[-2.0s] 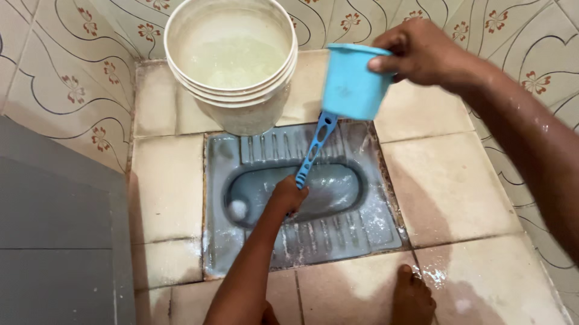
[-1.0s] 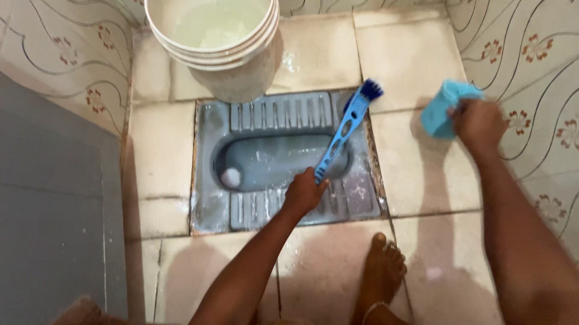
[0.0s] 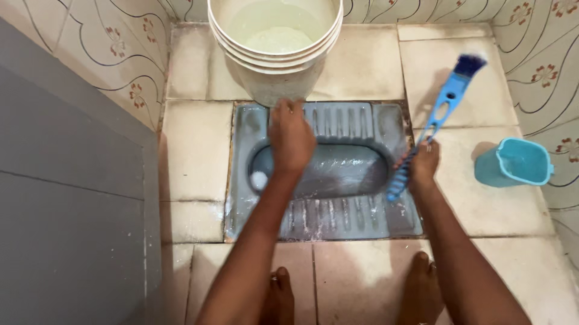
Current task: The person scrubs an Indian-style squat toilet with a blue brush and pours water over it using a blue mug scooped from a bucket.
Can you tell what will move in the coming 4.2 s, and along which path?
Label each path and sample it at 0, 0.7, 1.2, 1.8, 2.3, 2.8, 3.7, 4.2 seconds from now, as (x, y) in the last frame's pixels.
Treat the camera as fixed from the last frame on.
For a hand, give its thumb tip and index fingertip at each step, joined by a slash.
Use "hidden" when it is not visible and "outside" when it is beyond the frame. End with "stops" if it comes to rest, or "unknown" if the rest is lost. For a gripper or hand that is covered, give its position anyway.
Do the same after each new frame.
blue toilet brush: (434, 125) (440, 128) (376, 103) (427, 92) (396, 124) (389, 159) (388, 173) (416, 166)
left hand: (304, 124)/(301, 103) (293, 77)/(293, 63) (293, 76)/(299, 59) (284, 69)/(294, 60) (289, 67)/(296, 55) (276, 90)/(302, 43) (280, 115)/(289, 110) (278, 118)/(294, 104)
right hand: (421, 145)/(421, 142) (425, 146)/(436, 124) (381, 127)/(384, 108) (414, 117)/(422, 95) (393, 155)/(399, 131) (380, 190)/(392, 167) (374, 198)/(389, 174) (398, 188)/(412, 167)

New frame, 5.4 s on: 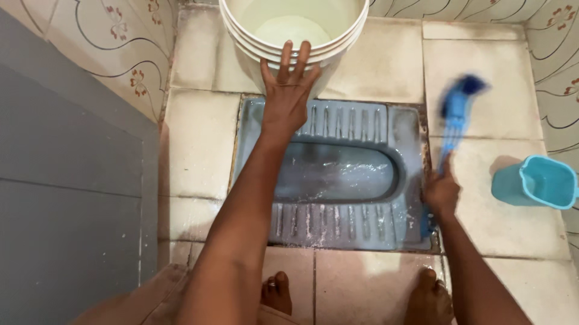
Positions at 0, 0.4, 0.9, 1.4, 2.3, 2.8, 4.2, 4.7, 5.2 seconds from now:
blue toilet brush: (447, 152) (399, 119) (369, 64) (496, 97) (329, 158) (304, 163) (276, 264) (296, 253) (312, 204)
left hand: (295, 89)/(312, 72) (304, 66)/(316, 35) (307, 53)/(308, 32) (283, 57)/(288, 33) (291, 163)/(272, 144) (240, 189)/(228, 177) (199, 191)/(201, 179) (185, 204)/(199, 188) (201, 200)/(207, 189)
right hand: (432, 170)/(450, 150) (397, 148)/(406, 124) (373, 94)/(380, 69) (471, 117)/(500, 98) (347, 195)/(344, 168) (320, 193)/(313, 165) (315, 276)/(293, 255) (325, 245)/(303, 227) (344, 225)/(319, 206)

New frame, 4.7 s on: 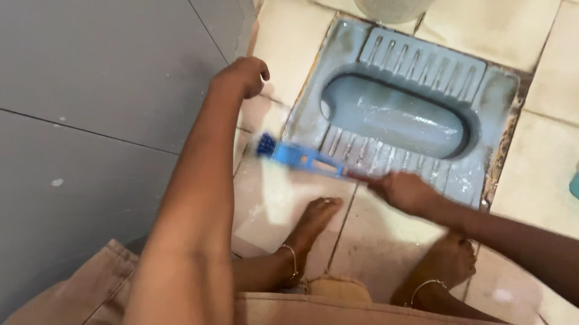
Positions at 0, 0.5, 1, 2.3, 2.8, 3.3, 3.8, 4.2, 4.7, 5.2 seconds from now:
blue toilet brush: (335, 169) (367, 130) (366, 118) (323, 126) (351, 73) (512, 86) (500, 109) (468, 72) (510, 73) (555, 66)
left hand: (250, 85)/(266, 77) (264, 89)/(272, 83) (233, 50)/(235, 51) (230, 59)/(232, 59) (259, 69)/(261, 71) (287, 70)/(293, 69) (311, 83)/(326, 73) (348, 58)/(365, 44) (436, 1)/outside outside
right hand: (365, 171)/(350, 147) (391, 160)/(373, 135) (386, 155)/(373, 127) (352, 153)/(334, 132) (355, 107)/(351, 76) (506, 118)/(512, 90) (483, 134)/(504, 110) (468, 113)/(483, 86) (494, 108)/(528, 81) (528, 90)/(555, 69)

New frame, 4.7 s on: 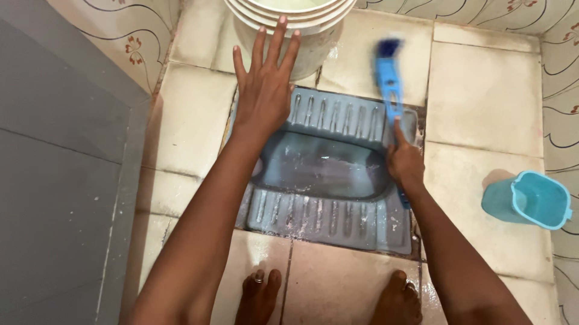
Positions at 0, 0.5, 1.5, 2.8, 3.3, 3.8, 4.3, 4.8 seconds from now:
blue toilet brush: (394, 113) (430, 99) (458, 126) (435, 205) (447, 205) (438, 251) (417, 258) (408, 200)
blue plastic mug: (527, 200) (527, 200) (527, 200) (475, 196) (484, 194) (501, 192) (501, 204) (520, 225)
left hand: (289, 86)/(296, 31) (305, 64)/(307, 11) (381, 120)/(371, 91) (408, 210)/(403, 204) (421, 219)/(419, 207) (396, 236)/(382, 231) (381, 240)/(361, 231) (369, 203)/(352, 197)
right hand: (393, 145)/(411, 118) (415, 123)/(430, 102) (441, 132)/(466, 123) (521, 196)/(524, 211) (545, 203)/(536, 210) (558, 195)/(546, 203) (548, 191)/(545, 200) (541, 215)/(549, 216)

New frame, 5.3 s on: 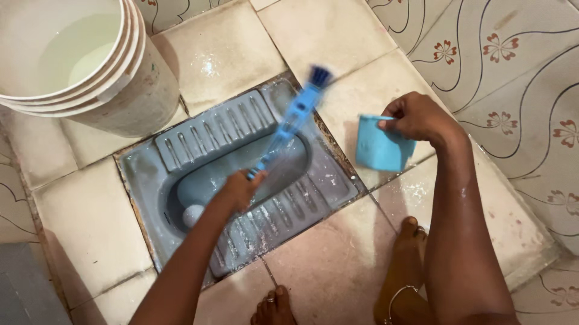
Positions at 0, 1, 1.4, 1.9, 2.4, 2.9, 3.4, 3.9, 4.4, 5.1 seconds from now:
blue toilet brush: (280, 140) (328, 157) (293, 140) (287, 146) (309, 119) (331, 116) (339, 132) (393, 171) (410, 185) (405, 221)
blue plastic mug: (384, 143) (404, 67) stops
left hand: (269, 173)/(263, 182) (312, 182)/(298, 195) (287, 167)/(286, 176) (261, 174)/(261, 172) (196, 175)/(195, 173) (203, 189)/(201, 183) (180, 247)/(176, 243) (220, 244)/(214, 241) (220, 254)/(214, 249) (222, 293)/(215, 278)
right hand: (384, 121)/(391, 114) (370, 131)/(395, 110) (293, 152)/(294, 151) (291, 150)/(300, 127) (308, 130)/(313, 104) (355, 119)/(324, 105) (358, 133)/(337, 126) (410, 178)/(387, 160) (425, 196)/(401, 175) (392, 220)/(370, 197)

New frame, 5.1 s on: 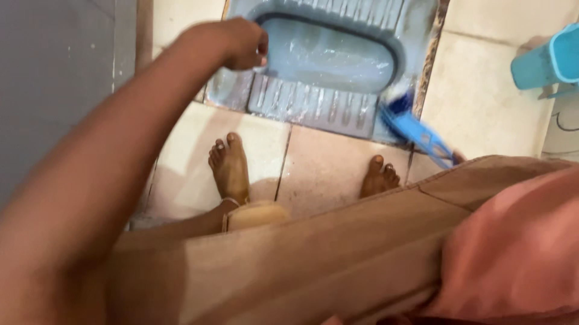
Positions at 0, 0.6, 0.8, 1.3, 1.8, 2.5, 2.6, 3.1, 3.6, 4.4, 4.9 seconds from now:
blue toilet brush: (434, 149) (384, 119) (381, 135) (375, 108) (366, 111) (350, 105) (352, 85) (338, 108) (340, 78) (332, 88) (330, 55)
left hand: (263, 65)/(262, 54) (246, 87)/(246, 76) (245, 89)/(245, 79) (254, 86)/(253, 79) (251, 84)/(249, 75) (247, 86)/(243, 78) (246, 87)/(241, 78) (238, 88)/(235, 78) (230, 94)/(228, 85) (213, 96)/(217, 83) (207, 96)/(214, 84)
right hand: (424, 141)/(424, 110) (418, 134)/(415, 105) (414, 133)/(409, 104) (394, 135)/(385, 107) (384, 126)/(369, 97) (369, 119)/(354, 91) (367, 107)/(353, 77) (360, 113)/(341, 86) (352, 98)/(337, 68) (333, 93)/(312, 70) (325, 70)/(307, 46)

